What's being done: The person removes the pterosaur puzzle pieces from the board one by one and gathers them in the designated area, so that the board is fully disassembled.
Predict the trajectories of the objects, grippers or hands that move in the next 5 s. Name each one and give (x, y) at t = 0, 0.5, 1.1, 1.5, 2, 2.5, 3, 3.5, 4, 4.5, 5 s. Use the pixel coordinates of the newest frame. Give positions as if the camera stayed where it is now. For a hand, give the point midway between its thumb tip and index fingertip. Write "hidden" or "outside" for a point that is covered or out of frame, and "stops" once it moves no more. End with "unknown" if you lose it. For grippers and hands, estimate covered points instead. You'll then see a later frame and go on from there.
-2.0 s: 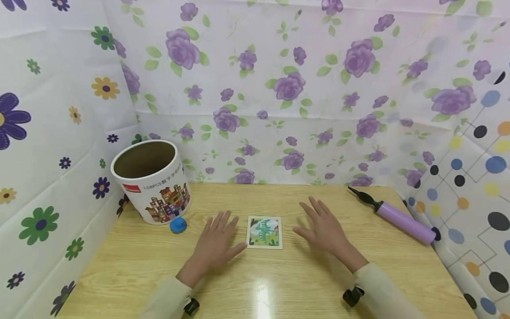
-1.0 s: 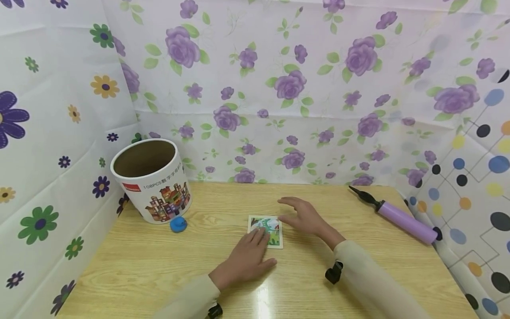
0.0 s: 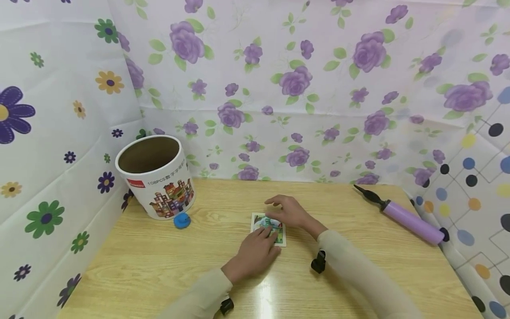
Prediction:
dark green and white corner puzzle piece: (258, 219) (258, 219) (258, 219) (258, 219) (258, 219) (258, 219) (259, 217) (258, 217) (257, 217) (264, 214) (288, 210)
right hand: (262, 207) (257, 211) (253, 216) (253, 218) (253, 217) (253, 217) (253, 217) (253, 218) (254, 214) (263, 207) (286, 203)

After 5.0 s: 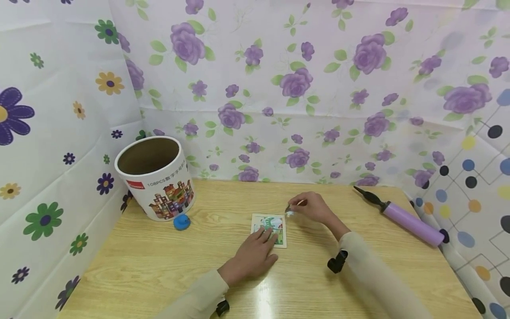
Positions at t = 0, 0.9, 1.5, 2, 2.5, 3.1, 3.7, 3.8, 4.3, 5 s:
dark green and white corner puzzle piece: (288, 211) (299, 214) (299, 215) hidden hidden hidden hidden hidden hidden hidden
right hand: (286, 205) (294, 209) (294, 208) (283, 207) (265, 211) (258, 218) stops

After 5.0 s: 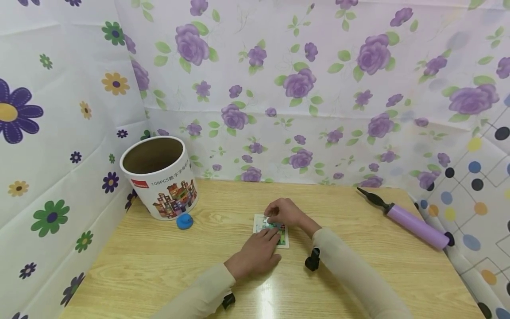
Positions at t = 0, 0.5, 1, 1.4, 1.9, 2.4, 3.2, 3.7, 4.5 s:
teal and white edge puzzle piece: (270, 222) (270, 223) (272, 222) (272, 222) (290, 214) (311, 214) (314, 215) stops
right hand: (263, 217) (263, 216) (265, 216) (266, 214) (286, 208) (307, 208) (309, 210) (307, 207) (280, 214)

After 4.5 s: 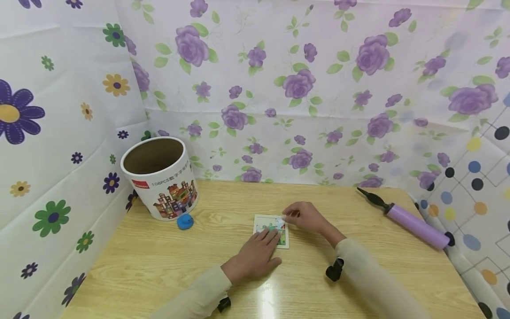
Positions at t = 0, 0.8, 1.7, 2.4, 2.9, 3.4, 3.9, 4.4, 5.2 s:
pale blue corner puzzle piece: (280, 222) (281, 222) (281, 222) (281, 220) (298, 214) (319, 214) (330, 217) (329, 217) hidden
right hand: (280, 214) (273, 219) (273, 218) (278, 215) (295, 208) (314, 207) (324, 210) (323, 212) (309, 209)

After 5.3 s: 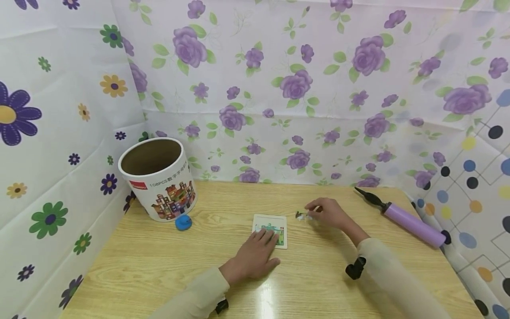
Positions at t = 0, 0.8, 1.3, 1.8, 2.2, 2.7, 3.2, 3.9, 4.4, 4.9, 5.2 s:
right hand: (302, 210) (271, 214) (259, 218) (254, 223) stops

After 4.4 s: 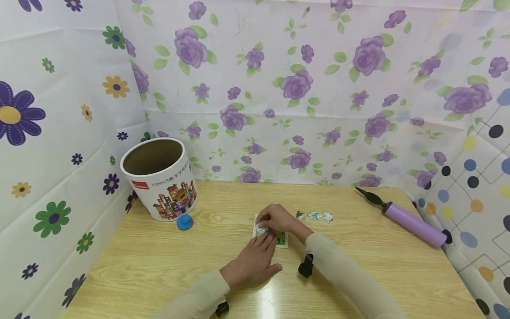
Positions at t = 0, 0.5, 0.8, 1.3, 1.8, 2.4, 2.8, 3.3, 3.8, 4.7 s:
white puzzle piece with teal markings: (261, 229) (262, 230) (262, 229) (264, 225) (289, 220) (303, 227) (301, 227) (302, 228) hidden hidden
right hand: (254, 222) (255, 223) (255, 222) (258, 217) (282, 213) (294, 219) (293, 220) (294, 219) (285, 221) (267, 222)

